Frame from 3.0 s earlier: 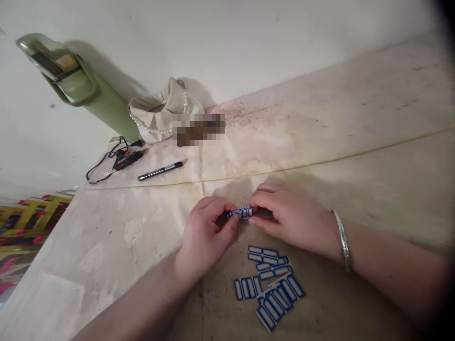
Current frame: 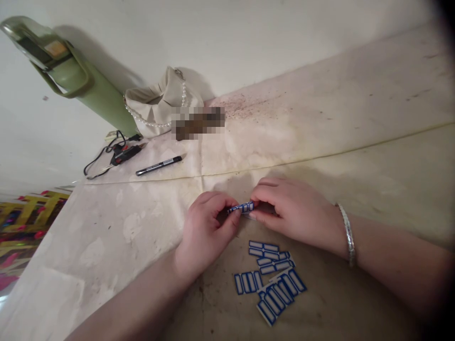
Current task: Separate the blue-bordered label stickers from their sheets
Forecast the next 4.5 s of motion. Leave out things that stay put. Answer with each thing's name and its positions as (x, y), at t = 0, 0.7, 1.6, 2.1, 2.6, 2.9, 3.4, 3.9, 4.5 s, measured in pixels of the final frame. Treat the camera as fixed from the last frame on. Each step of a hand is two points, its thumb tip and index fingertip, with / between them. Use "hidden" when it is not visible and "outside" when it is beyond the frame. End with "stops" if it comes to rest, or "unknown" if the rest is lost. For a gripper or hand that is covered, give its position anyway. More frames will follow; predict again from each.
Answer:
blue-bordered label sheet: (240, 207) (240, 207) (240, 208) (239, 207) (235, 202) (233, 200) (232, 200) (239, 205) (239, 206)
small blue-bordered label strip: hidden hidden hidden hidden (247, 208) (247, 209) (251, 209) (250, 218) (250, 218)
left hand: (237, 210)/(239, 213) (237, 211)/(239, 212) (238, 211)/(239, 212) (237, 211)/(238, 212) (231, 207)/(233, 205) (231, 205)/(232, 204) (230, 204)/(231, 203) (237, 210)/(238, 211) (236, 208)/(240, 212)
right hand: (254, 210)/(262, 212) (253, 211)/(262, 213) (253, 211)/(261, 212) (253, 211)/(260, 212) (253, 204)/(257, 211) (254, 202)/(257, 209) (252, 200)/(256, 207) (251, 207)/(259, 212) (250, 208)/(258, 212)

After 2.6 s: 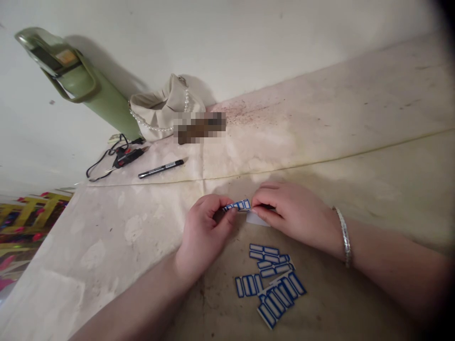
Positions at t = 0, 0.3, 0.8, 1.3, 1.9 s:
small blue-bordered label strip: (248, 211) (248, 212) (252, 212) (251, 221) (251, 221)

